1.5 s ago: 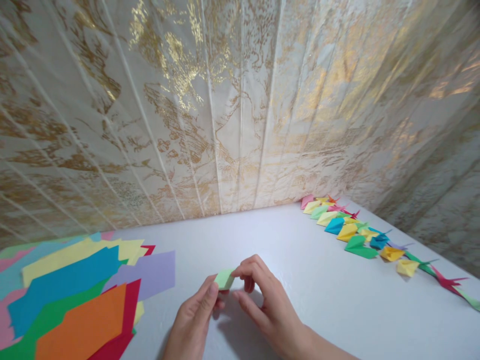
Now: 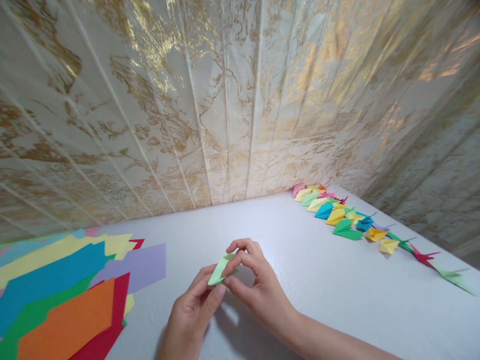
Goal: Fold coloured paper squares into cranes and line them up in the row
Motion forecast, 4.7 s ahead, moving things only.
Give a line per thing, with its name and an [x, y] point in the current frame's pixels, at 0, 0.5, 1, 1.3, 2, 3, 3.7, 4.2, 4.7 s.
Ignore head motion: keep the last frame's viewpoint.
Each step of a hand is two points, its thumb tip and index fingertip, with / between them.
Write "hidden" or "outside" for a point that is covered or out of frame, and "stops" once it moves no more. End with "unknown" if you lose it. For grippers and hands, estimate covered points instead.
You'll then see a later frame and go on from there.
light green folded paper: [221, 269] [215, 274] [215, 278] [213, 282] [215, 281] [216, 282] [219, 263] [219, 262] [216, 272]
left hand: [229, 282]/[232, 268] [222, 282]/[227, 269] [224, 283]/[229, 274] [220, 283]/[227, 283] [221, 284]/[229, 283] [223, 286]/[229, 274] [212, 271]/[221, 268] [212, 274]/[218, 269] [215, 275]/[219, 274]
right hand: [227, 278]/[222, 280] [223, 281]/[218, 281] [227, 279]/[223, 288] [225, 284]/[218, 295] [227, 280]/[224, 290] [226, 281]/[224, 288] [229, 275]/[215, 272] [228, 275]/[216, 268] [228, 277]/[218, 273]

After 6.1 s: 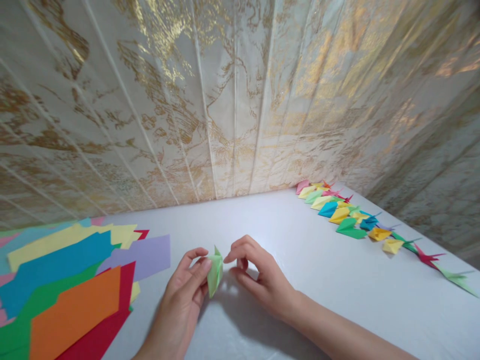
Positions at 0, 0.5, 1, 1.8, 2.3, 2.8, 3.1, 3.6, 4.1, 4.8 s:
light green folded paper: [215, 271] [218, 271] [221, 274] [225, 272] [229, 278] [224, 267] [221, 263] [228, 265] stops
left hand: [214, 257]/[206, 252] [221, 260]/[219, 252] [223, 264]/[226, 250] [223, 266]/[226, 251] [227, 274]/[230, 255] [231, 276]/[222, 246] [228, 273]/[210, 249] [227, 273]/[216, 260] [227, 273]/[224, 284] [223, 271]/[219, 295]
right hand: [234, 271]/[225, 268] [232, 274]/[223, 272] [225, 282]/[218, 285] [236, 284]/[230, 276] [231, 282]/[229, 274] [231, 267]/[231, 266] [229, 263]/[232, 244] [227, 269]/[232, 267] [226, 271]/[235, 276] [232, 257]/[243, 274]

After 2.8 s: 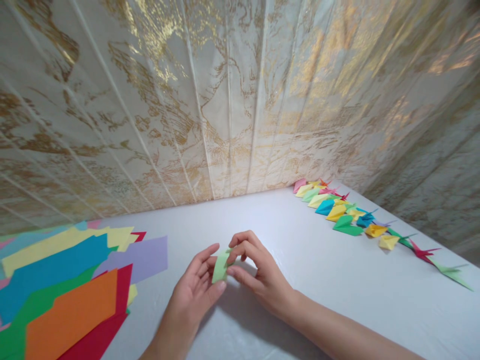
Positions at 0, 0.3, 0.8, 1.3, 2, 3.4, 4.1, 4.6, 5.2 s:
light green folded paper: [221, 267] [218, 263] [224, 265] [226, 268] [227, 268] [222, 287] [218, 283] [222, 286] [222, 287]
left hand: [228, 276]/[220, 247] [225, 273]/[207, 250] [224, 274]/[213, 261] [224, 274]/[222, 284] [220, 272]/[216, 295] [201, 299]/[217, 278] [207, 283]/[211, 295] [209, 278]/[208, 290] [210, 278]/[213, 278]
right hand: [228, 267]/[228, 266] [226, 264]/[229, 245] [224, 270]/[229, 267] [223, 271]/[233, 276] [229, 257]/[241, 274] [232, 289]/[223, 283] [227, 283]/[223, 292] [225, 270]/[226, 275] [224, 271]/[225, 271]

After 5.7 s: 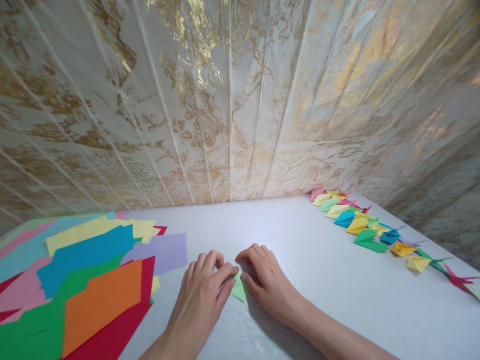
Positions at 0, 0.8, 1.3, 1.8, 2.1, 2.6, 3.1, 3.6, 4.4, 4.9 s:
light green folded paper: [239, 288] [240, 284] [243, 280] [240, 284] [241, 281] [241, 282] [243, 281] [241, 284] [239, 268] [237, 259]
left hand: [230, 277]/[238, 274] [227, 278]/[240, 266] [229, 278]/[231, 280] [234, 292]/[232, 295] [232, 284]/[229, 292] [230, 281]/[229, 291] [231, 280]/[238, 282] [227, 283]/[237, 281] [238, 267]/[240, 271] [236, 261]/[232, 264]
right hand: [248, 275]/[239, 267] [261, 281]/[240, 256] [247, 284]/[245, 292] [252, 292]/[245, 294] [249, 281]/[253, 285] [251, 278]/[252, 282] [259, 278]/[250, 275] [259, 283]/[244, 275] [249, 276]/[238, 268] [233, 270]/[232, 259]

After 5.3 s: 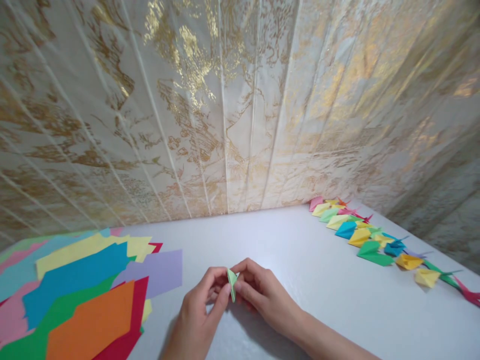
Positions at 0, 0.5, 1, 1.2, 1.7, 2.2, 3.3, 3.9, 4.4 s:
left hand: [230, 284]/[232, 279] [232, 285]/[233, 282] [226, 283]/[230, 281] [227, 282]/[226, 280] [231, 281]/[228, 287] [241, 295]/[233, 309] [227, 280]/[227, 284] [226, 281]/[221, 279] [227, 278]/[219, 291]
right hand: [231, 285]/[230, 283] [231, 295]/[231, 285] [240, 289]/[233, 279] [242, 290]/[237, 290] [242, 284]/[230, 269] [231, 284]/[237, 295] [236, 283]/[232, 278] [233, 285]/[237, 286] [233, 284]/[239, 266]

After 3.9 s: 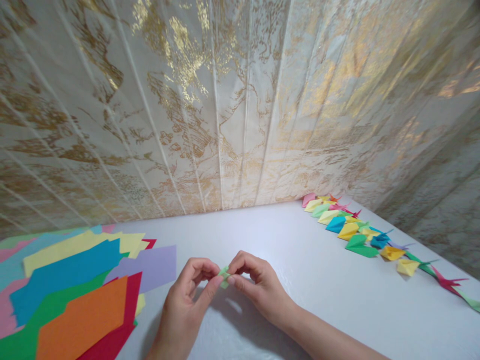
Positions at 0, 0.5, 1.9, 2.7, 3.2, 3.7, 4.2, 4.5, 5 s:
light green folded paper: [224, 276] [224, 278] [224, 276] [226, 273] [225, 270] [223, 271] [224, 270] [224, 263] [226, 274]
left hand: [218, 275]/[213, 273] [220, 271]/[212, 284] [223, 269]/[216, 291] [228, 275]/[223, 294] [222, 272]/[219, 274] [220, 280]/[221, 279] [219, 267]/[218, 275] [214, 265]/[211, 270] [228, 279]/[226, 272]
right hand: [225, 278]/[229, 279] [225, 277]/[231, 260] [225, 276]/[230, 273] [223, 279]/[236, 268] [229, 271]/[229, 270] [226, 275]/[221, 278] [227, 270]/[231, 273] [237, 253]/[238, 261] [224, 275]/[232, 275]

